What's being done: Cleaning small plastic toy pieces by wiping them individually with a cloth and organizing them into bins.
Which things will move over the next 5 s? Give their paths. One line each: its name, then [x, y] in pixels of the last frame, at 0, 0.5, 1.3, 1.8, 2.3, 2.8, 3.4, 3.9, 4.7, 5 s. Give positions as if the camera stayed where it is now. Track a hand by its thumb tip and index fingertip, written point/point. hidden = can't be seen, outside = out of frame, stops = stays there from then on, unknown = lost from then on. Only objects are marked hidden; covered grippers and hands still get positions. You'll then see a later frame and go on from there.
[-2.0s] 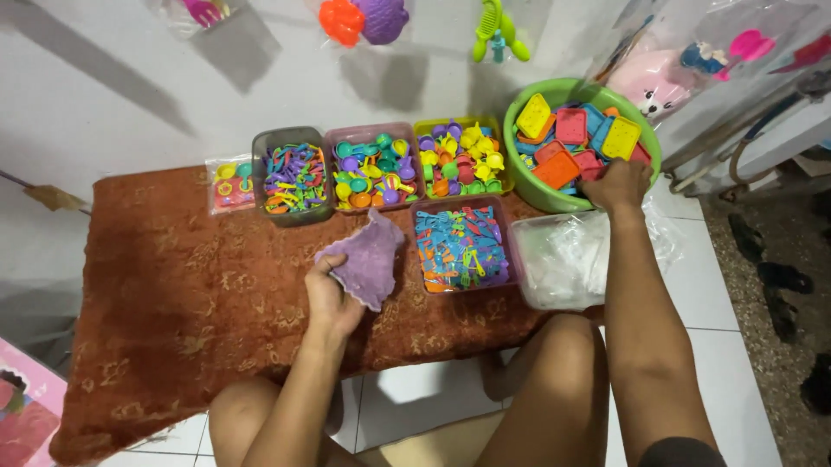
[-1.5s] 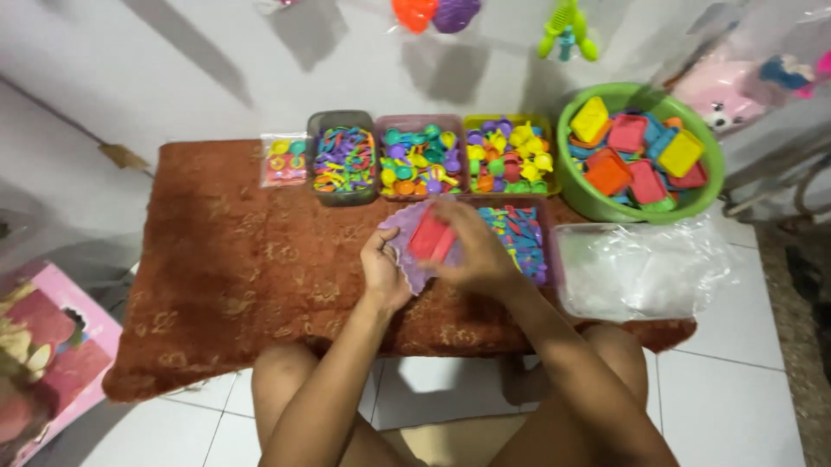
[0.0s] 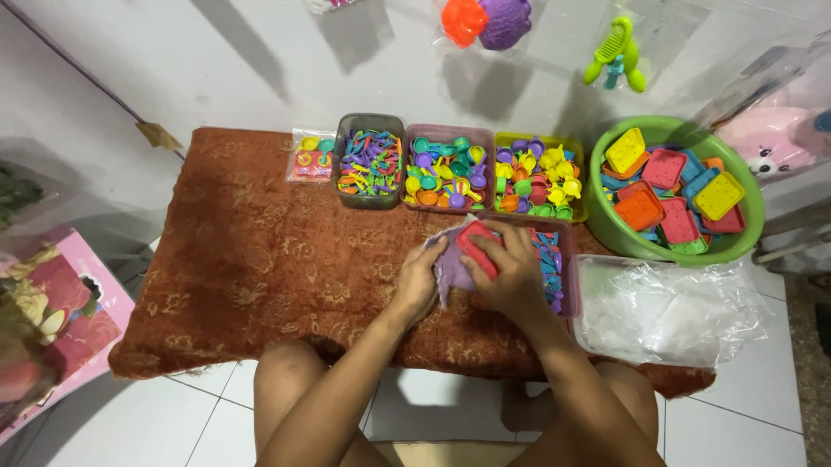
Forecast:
purple and white cloth: [449, 263] [443, 265] [441, 256] [451, 250] [446, 244] [444, 246] [446, 263] [451, 263] [442, 259] [443, 260]
red toy stove with blue burners: [479, 248] [464, 266] [458, 271] [486, 244] [510, 232] [465, 260] [467, 264] [483, 245] [469, 258] [469, 265]
left hand: [442, 239]/[447, 258] [445, 242]/[448, 259] [446, 245]/[451, 260] [436, 235]/[447, 243] [419, 233]/[430, 235] [437, 236]/[447, 252] [433, 241]/[449, 246] [434, 241]/[450, 241] [442, 242]/[445, 255] [443, 240]/[449, 263]
right hand: [460, 261]/[465, 239] [450, 278]/[455, 254] [441, 296]/[450, 261] [484, 255]/[487, 226] [551, 227]/[525, 212] [451, 284]/[451, 260] [459, 276]/[461, 248] [466, 269]/[469, 243] [453, 277]/[455, 251] [460, 269]/[464, 247]

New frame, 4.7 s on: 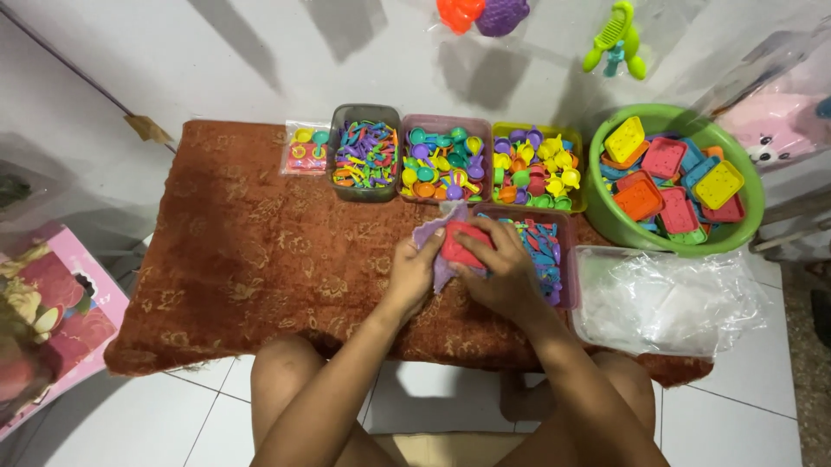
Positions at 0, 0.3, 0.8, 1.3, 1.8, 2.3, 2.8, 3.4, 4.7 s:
red toy stove with blue burners: [466, 245] [466, 252] [469, 244] [464, 250] [476, 232] [459, 259] [462, 251] [472, 237] [460, 247]
right hand: [450, 264]/[452, 238] [457, 256]/[461, 234] [456, 258]/[466, 236] [439, 281]/[452, 245] [458, 249]/[471, 221] [445, 278]/[453, 244] [445, 266]/[459, 234] [458, 253]/[464, 228] [448, 283]/[455, 241]

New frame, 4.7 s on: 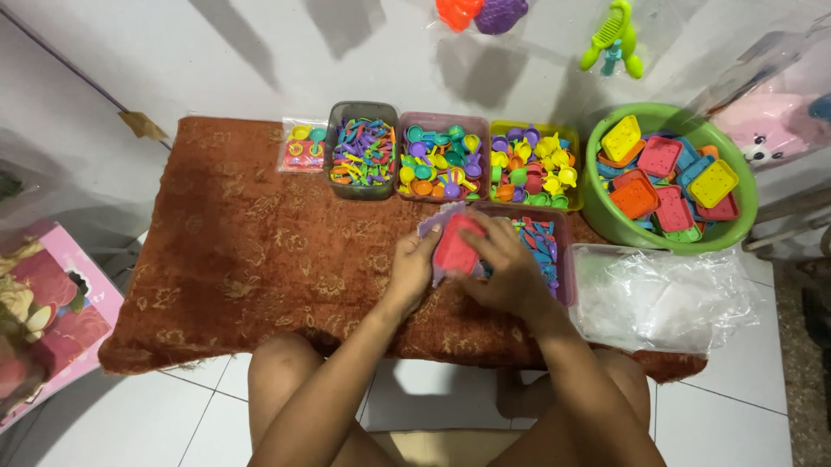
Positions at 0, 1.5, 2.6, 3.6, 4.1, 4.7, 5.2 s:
purple and white cloth: [439, 233] [438, 235] [443, 244] [479, 269] [482, 225] [462, 224] [452, 236]
red toy stove with blue burners: [458, 245] [457, 247] [454, 238] [464, 236] [455, 239] [451, 241] [440, 254]
left hand: [435, 225]/[442, 248] [429, 224]/[435, 242] [452, 229]/[450, 227] [470, 258]/[466, 233] [443, 231]/[441, 205] [447, 229]/[451, 208] [434, 225]/[451, 239]
right hand: [447, 281]/[453, 239] [441, 272]/[461, 228] [439, 262]/[467, 212] [474, 235]/[482, 236] [494, 228]/[500, 224] [462, 248]/[475, 239] [461, 250]/[460, 239]

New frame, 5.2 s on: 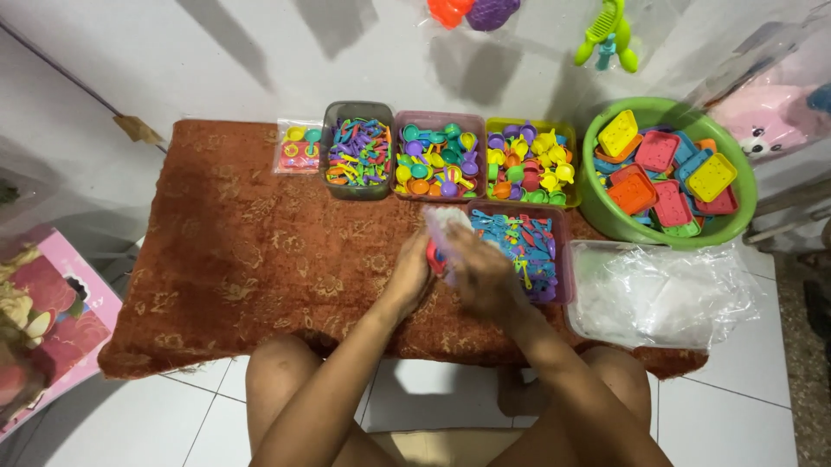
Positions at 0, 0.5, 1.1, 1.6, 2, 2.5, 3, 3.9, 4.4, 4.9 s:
purple and white cloth: [447, 236] [435, 238] [419, 251] [424, 244] [425, 243] [429, 257] [437, 248] [469, 250] [458, 247] [461, 240]
red toy stove with blue burners: [435, 254] [422, 241] [409, 225] [418, 216] [424, 216] [440, 253] [426, 245] [437, 242] [438, 252] [443, 255]
left hand: [429, 225]/[446, 239] [426, 223]/[441, 237] [392, 207]/[418, 221] [398, 211]/[415, 218] [406, 218]/[424, 211] [418, 225]/[439, 228] [416, 221]/[441, 232] [427, 218]/[444, 233] [431, 226]/[446, 233] [438, 231]/[453, 235]
right hand: [456, 250]/[455, 239] [448, 265]/[425, 247] [441, 273]/[413, 261] [436, 273]/[414, 250] [441, 265]/[418, 247] [451, 258]/[427, 255] [459, 259]/[433, 256] [492, 231]/[466, 223] [454, 256]/[446, 225] [467, 245]/[453, 228]

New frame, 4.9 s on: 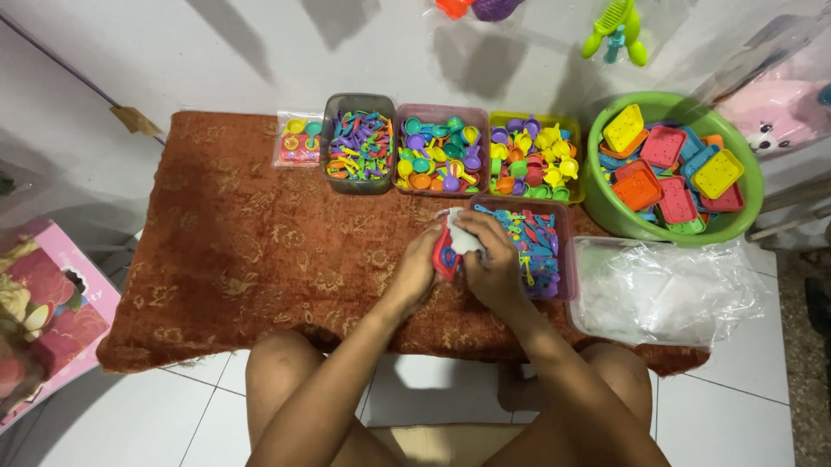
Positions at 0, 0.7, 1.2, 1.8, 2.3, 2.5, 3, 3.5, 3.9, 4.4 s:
purple and white cloth: [464, 235] [446, 225] [452, 217] [447, 217] [459, 226] [470, 226] [456, 219] [444, 215] [444, 231] [445, 233]
red toy stove with blue burners: [445, 250] [433, 251] [441, 248] [445, 242] [443, 231] [448, 230] [454, 230] [429, 232] [406, 219] [405, 220]
left hand: [440, 226]/[456, 230] [424, 219]/[442, 229] [434, 221]/[453, 232] [460, 243]/[444, 217] [459, 252]/[444, 202] [469, 263]/[463, 209] [467, 246]/[450, 205] [442, 221]/[441, 198] [424, 216]/[427, 197] [424, 211]/[421, 196]
right hand: [470, 241]/[456, 223] [467, 255]/[437, 235] [465, 237]/[450, 217] [470, 234]/[457, 206] [461, 245]/[455, 211] [471, 243]/[466, 208] [466, 230]/[449, 251] [451, 248]/[435, 223] [521, 379]/[466, 328] unknown

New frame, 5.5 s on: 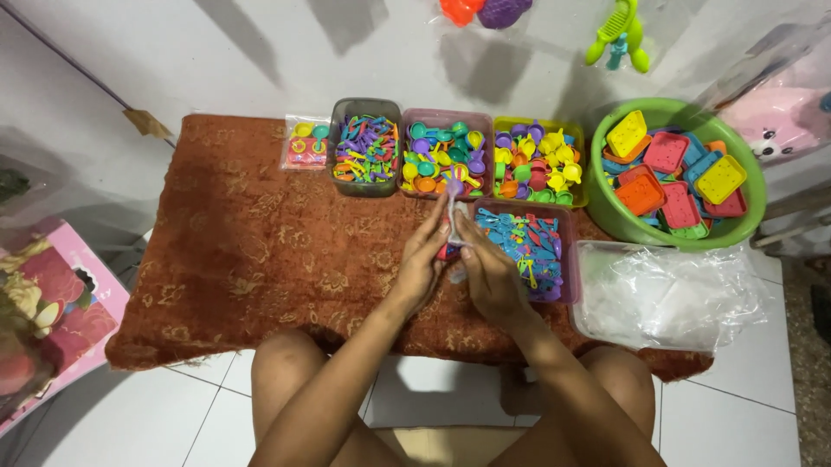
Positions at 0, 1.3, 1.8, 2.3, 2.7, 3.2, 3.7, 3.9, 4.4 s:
purple and white cloth: [456, 226] [459, 225] [486, 236] [453, 224] [455, 218] [442, 227] [439, 231] [431, 233] [442, 220]
red toy stove with blue burners: [445, 237] [443, 238] [451, 242] [434, 236] [444, 244] [428, 238] [414, 233] stops
left hand: [448, 225]/[448, 196] [432, 220]/[443, 202] [428, 215]/[452, 211] [406, 212]/[431, 214] [426, 219]/[447, 226] [415, 219]/[438, 224] [407, 217]/[439, 222] [393, 214]/[426, 214] [379, 213]/[415, 202]
right hand: [466, 246]/[454, 218] [464, 244]/[450, 218] [512, 214]/[495, 222] [464, 243]/[455, 229] [464, 241]/[449, 219] [444, 262]/[431, 233] [433, 269]/[421, 238] [434, 268]/[422, 238] [450, 258]/[440, 229]

